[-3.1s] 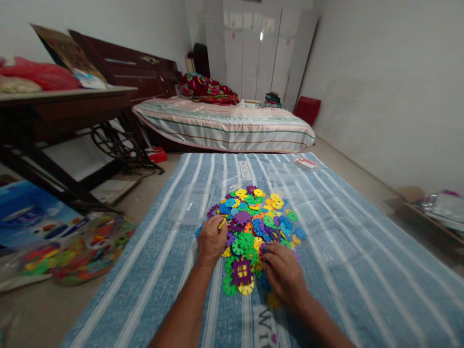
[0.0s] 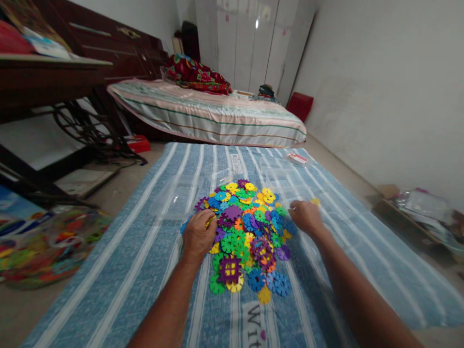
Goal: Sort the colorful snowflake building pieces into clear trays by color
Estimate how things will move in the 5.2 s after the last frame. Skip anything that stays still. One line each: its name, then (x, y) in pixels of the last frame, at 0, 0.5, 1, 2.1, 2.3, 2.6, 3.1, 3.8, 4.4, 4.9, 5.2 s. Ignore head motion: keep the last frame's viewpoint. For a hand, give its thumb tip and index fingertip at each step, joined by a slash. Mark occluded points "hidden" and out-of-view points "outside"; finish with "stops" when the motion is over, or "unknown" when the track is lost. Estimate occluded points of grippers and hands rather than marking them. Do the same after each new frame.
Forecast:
blue snowflake piece: (278, 283) (278, 283) (282, 279) (288, 196) (285, 182) stops
right hand: (293, 210)/(291, 210) (285, 230)/(283, 229) (283, 287)/(278, 276) (288, 199)/(291, 200) (292, 182)/(293, 179) (275, 238)/(272, 236) (264, 228)/(269, 217) (252, 199)/(259, 197) (254, 201)/(259, 200) (253, 201)/(259, 202) (251, 212)/(255, 214)

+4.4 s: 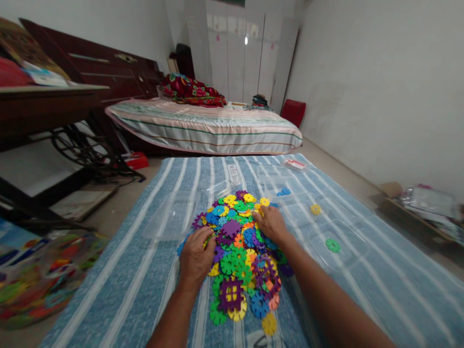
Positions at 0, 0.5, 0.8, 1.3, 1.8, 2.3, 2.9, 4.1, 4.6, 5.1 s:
right hand: (254, 213)/(260, 211) (254, 213)/(260, 213) (252, 226)/(256, 227) (254, 247)/(254, 231) (271, 255)/(267, 241) (343, 211)/(342, 209) (340, 213)/(335, 213) (288, 258)/(285, 263) (269, 265)/(270, 265) (274, 260)/(276, 261)

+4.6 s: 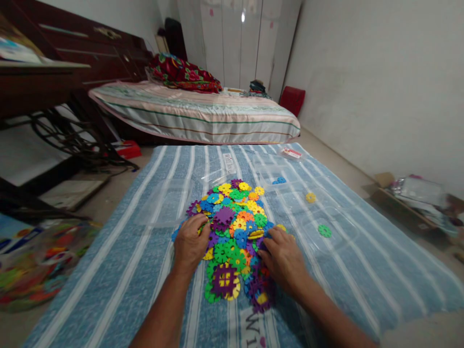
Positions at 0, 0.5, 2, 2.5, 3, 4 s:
purple snowflake piece: hidden (265, 245) (327, 184) (319, 191) stops
purple square piece: hidden hidden (278, 267) (274, 259) (297, 225) (331, 199)
right hand: (262, 250)/(263, 249) (267, 245)/(269, 246) (326, 181)/(325, 186) (272, 263)/(274, 261) (297, 224)/(294, 225) (268, 292)/(264, 274)

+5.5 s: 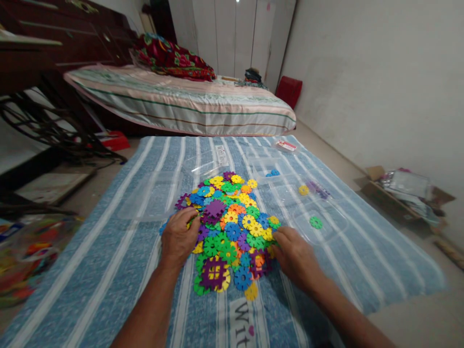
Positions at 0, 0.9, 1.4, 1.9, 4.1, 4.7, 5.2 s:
blue snowflake piece: hidden (276, 235) (273, 236) (267, 203) hidden hidden (261, 175)
left hand: (197, 218)/(200, 215) (197, 218)/(200, 215) (197, 218)/(200, 215) (196, 218)/(199, 215) (197, 222)/(201, 219) (188, 221)/(193, 217) (184, 220)/(189, 216)
right hand: (277, 244)/(272, 244) (280, 239)/(272, 237) (279, 239)/(274, 240) (277, 201)/(271, 204) unknown

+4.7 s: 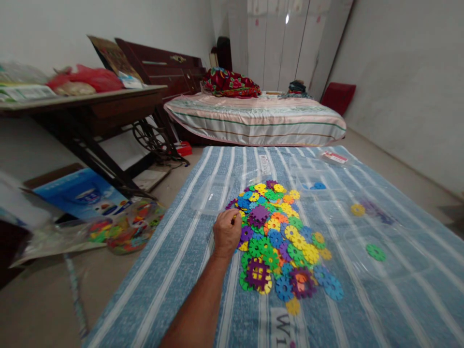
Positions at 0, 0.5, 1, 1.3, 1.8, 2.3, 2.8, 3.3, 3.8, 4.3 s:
solid purple square piece: (260, 215) (260, 215) (251, 211) (256, 211) (397, 195) (388, 213) (388, 213) hidden hidden hidden
purple window square piece: (257, 274) (257, 274) (257, 274) (257, 274) (257, 274) (257, 274) (253, 273) (351, 205) (383, 205) (383, 205)
left hand: (238, 215)/(242, 213) (236, 214)/(239, 212) (232, 210)/(233, 210) (232, 210)/(232, 210) (234, 212)/(235, 212) stops

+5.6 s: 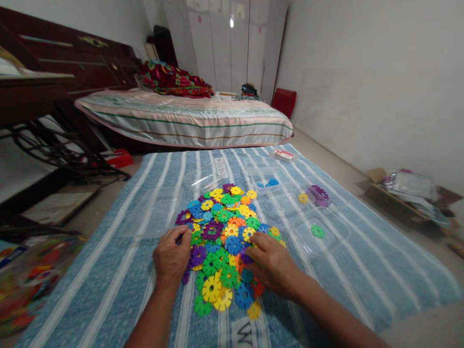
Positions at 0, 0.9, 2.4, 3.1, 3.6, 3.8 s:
purple snowflake piece: (246, 256) (276, 224) (335, 200) stops
yellow snowflake piece: hidden hidden (261, 244) (270, 234) (288, 204) (287, 201)
right hand: (248, 264)/(248, 261) (279, 221)/(279, 228) (266, 251)/(264, 252) (271, 234)/(271, 244) (286, 212)/(285, 217) (276, 242)/(277, 246)

